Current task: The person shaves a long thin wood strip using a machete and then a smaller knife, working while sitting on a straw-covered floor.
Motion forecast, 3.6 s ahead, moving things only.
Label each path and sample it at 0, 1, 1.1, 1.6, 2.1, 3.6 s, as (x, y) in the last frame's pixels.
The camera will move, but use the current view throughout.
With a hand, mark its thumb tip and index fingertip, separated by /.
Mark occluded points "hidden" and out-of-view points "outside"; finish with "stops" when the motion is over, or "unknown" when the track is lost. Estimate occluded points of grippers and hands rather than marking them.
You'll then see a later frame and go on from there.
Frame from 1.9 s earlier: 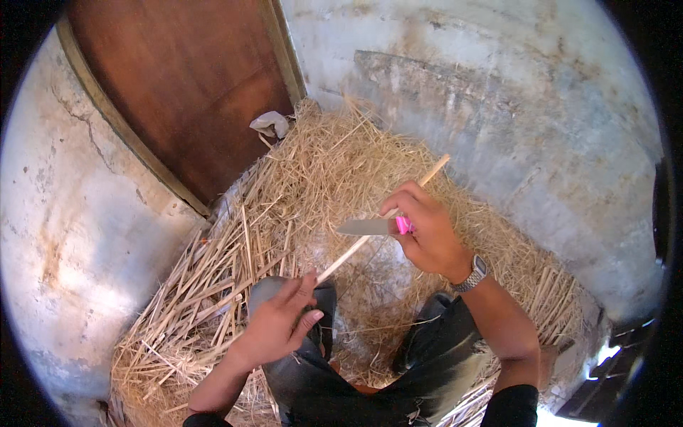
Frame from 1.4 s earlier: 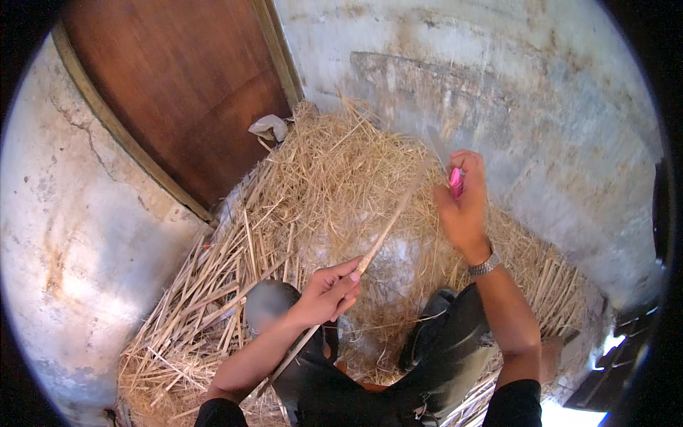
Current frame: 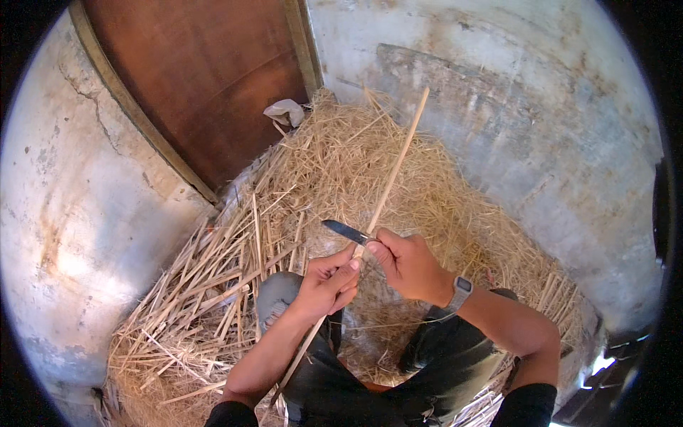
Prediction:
long thin wood strip: (361, 250) (364, 244) (365, 245) (356, 262) (367, 277) (363, 273)
small knife with pink handle: (361, 237) (371, 258) (375, 255) (399, 224) (451, 172) (404, 218)
left hand: (355, 264)/(367, 240) (352, 265)/(368, 262) (351, 265)/(367, 265) (346, 278)/(366, 267) (357, 288)/(377, 280) (362, 284)/(376, 267)
right hand: (379, 239)/(390, 245) (382, 264)/(400, 259) (381, 263)/(400, 259) (404, 234)/(417, 238) (453, 175)/(463, 196) (397, 224)/(404, 229)

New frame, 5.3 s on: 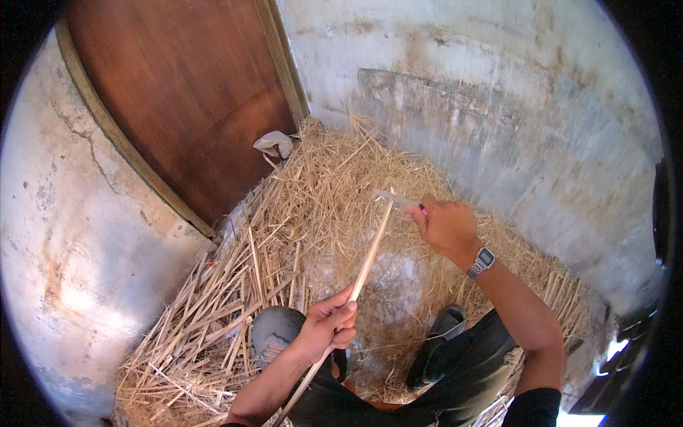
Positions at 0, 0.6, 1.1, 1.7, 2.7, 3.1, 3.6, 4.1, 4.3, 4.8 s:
long thin wood strip: (353, 297) (358, 300) (358, 306) (381, 307) (361, 276) (364, 271) (361, 269) (362, 272) (354, 272) (365, 270)
small knife with pink handle: (410, 204) (437, 192) (442, 185) (466, 169) (382, 229) (395, 201) (387, 233) (375, 239) (379, 247) (403, 226)
left hand: (354, 309)/(359, 282) (356, 316)/(362, 289) (353, 319)/(363, 296) (361, 329)/(374, 309) (353, 314)/(354, 291) (355, 307)/(351, 284) (354, 306)/(349, 281) (357, 306)/(352, 280) (351, 303)/(348, 280) (356, 314)/(351, 286)
right hand: (415, 208)/(434, 212) (418, 210)/(426, 202) (423, 202)/(428, 202) (446, 179)/(446, 189) (387, 236)/(407, 246) (392, 214)/(407, 230) (375, 251)/(391, 257) (371, 259)/(381, 256) (375, 271)/(386, 268) (387, 246)/(396, 250)

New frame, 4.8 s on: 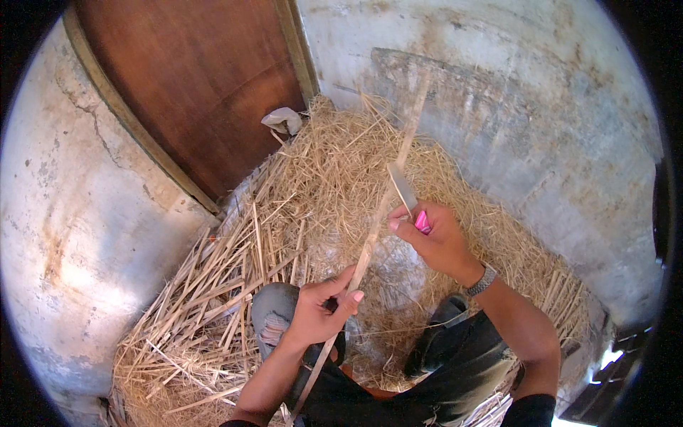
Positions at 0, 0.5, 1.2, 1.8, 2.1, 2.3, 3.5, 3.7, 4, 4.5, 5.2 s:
long thin wood strip: (368, 249) (368, 258) (357, 252) (370, 269) (362, 267) (358, 264) (366, 272) (376, 267) (381, 264) (351, 265) (355, 272)
small knife with pink handle: (411, 204) (389, 231) (367, 261) (396, 231) (408, 218) (419, 205) (380, 269) (386, 264) (390, 263) (405, 232) (371, 270)
left hand: (357, 294)/(353, 265) (361, 288)/(366, 253) (341, 280)/(352, 252) (346, 298)/(362, 271) (344, 288)/(360, 262) (341, 285)/(356, 258) (363, 288)/(370, 273) (367, 286)/(377, 281) (371, 281)/(375, 290) (342, 282)/(358, 266) (348, 287)/(361, 290)
right hand: (393, 224)/(402, 229) (383, 248)/(394, 250) (372, 274)/(391, 264) (486, 167)/(485, 186) (453, 196)/(456, 213) (426, 218)/(435, 231) (378, 281)/(385, 273) (386, 278)/(396, 271) (390, 274)/(399, 266) (411, 249)/(420, 248) (382, 272)/(400, 271)

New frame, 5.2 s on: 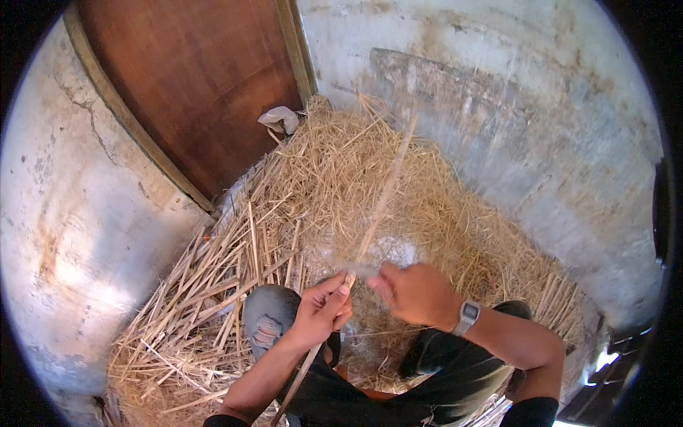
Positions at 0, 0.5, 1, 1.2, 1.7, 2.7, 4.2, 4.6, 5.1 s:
long thin wood strip: (352, 273) (363, 296) (361, 276) (356, 275) (356, 282) (349, 279) (343, 291) (346, 300) (364, 292)
small knife with pink handle: (368, 271) (388, 247) (408, 222) (368, 278) (367, 278) (366, 278) (402, 222) (415, 195) (480, 161)
left hand: (345, 288)/(358, 292) (348, 304)/(361, 285) (350, 293)/(369, 277) (345, 288)/(364, 276) (342, 296)/(367, 289) (352, 296)/(358, 270) (338, 307)/(359, 284) (342, 315)/(362, 291) (350, 317)/(373, 291)
right hand: (380, 274)/(397, 273) (446, 191)/(454, 199) (413, 234)/(425, 240) (374, 282)/(392, 277) (456, 180)/(453, 200) (367, 285)/(388, 280) (413, 238)/(386, 218) (429, 216)/(414, 196) (481, 169)/(478, 152)

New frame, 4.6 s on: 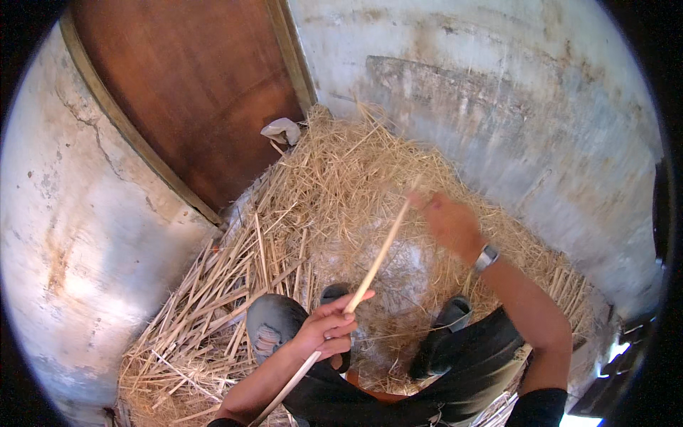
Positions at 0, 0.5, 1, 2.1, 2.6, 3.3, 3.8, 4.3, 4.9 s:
long thin wood strip: (354, 303) (372, 294) (365, 298) (364, 299) (356, 296) (389, 304) (395, 306) (378, 298) (379, 294)
small knife with pink handle: (418, 199) (480, 161) (435, 193) (458, 186) (490, 170) (478, 176) (489, 187) (506, 181) (444, 178)
left hand: (351, 317)/(370, 293) (358, 319)/(381, 294) (349, 319)/(370, 286) (346, 318)/(368, 288) (340, 319)/(359, 287) (370, 331)/(384, 302) (376, 339)/(387, 306) (369, 319)/(380, 294) (374, 316)/(385, 293)
right hand: (433, 218)/(417, 199) (481, 168)/(478, 152) (450, 218)/(427, 193) (458, 209)/(446, 190) (486, 179)/(483, 165) (462, 201)/(466, 187) (471, 189)/(472, 192) (499, 173)/(494, 172) (447, 190)/(453, 207)

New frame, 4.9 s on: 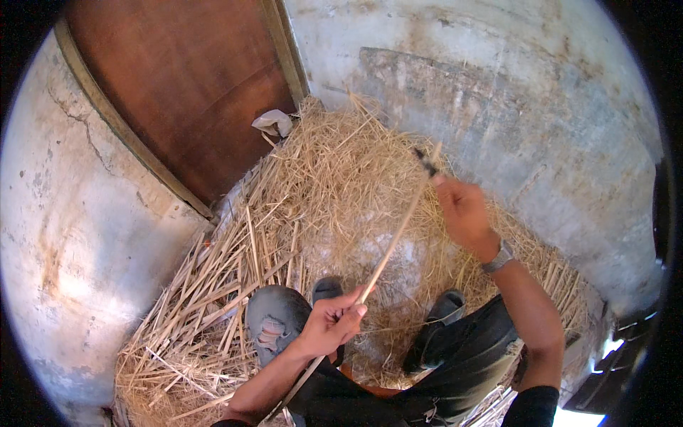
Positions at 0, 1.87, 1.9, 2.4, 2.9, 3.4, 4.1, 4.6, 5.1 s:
long thin wood strip: (367, 289) (357, 266) (357, 266) (363, 275) (368, 283) (369, 288) (346, 266) (354, 263) (357, 267)
small knife with pink handle: (432, 171) (420, 200) (425, 199) (396, 231) (408, 196) (434, 155) (346, 260) (374, 239) (374, 256)
left hand: (363, 311)/(373, 288) (358, 281)/(361, 252) (357, 281)/(361, 253) (364, 285)/(368, 257) (370, 297)/(373, 265) (370, 305)/(376, 272) (347, 275)/(356, 268) (356, 275)/(354, 244) (357, 274)/(357, 251)
right hand: (436, 183)/(442, 200) (410, 217)/(411, 220) (413, 215)/(413, 216) (377, 257)/(391, 249) (398, 211)/(401, 215) (435, 162)/(442, 184) (351, 263)/(366, 275) (362, 258)/(376, 260) (376, 288)/(384, 284)

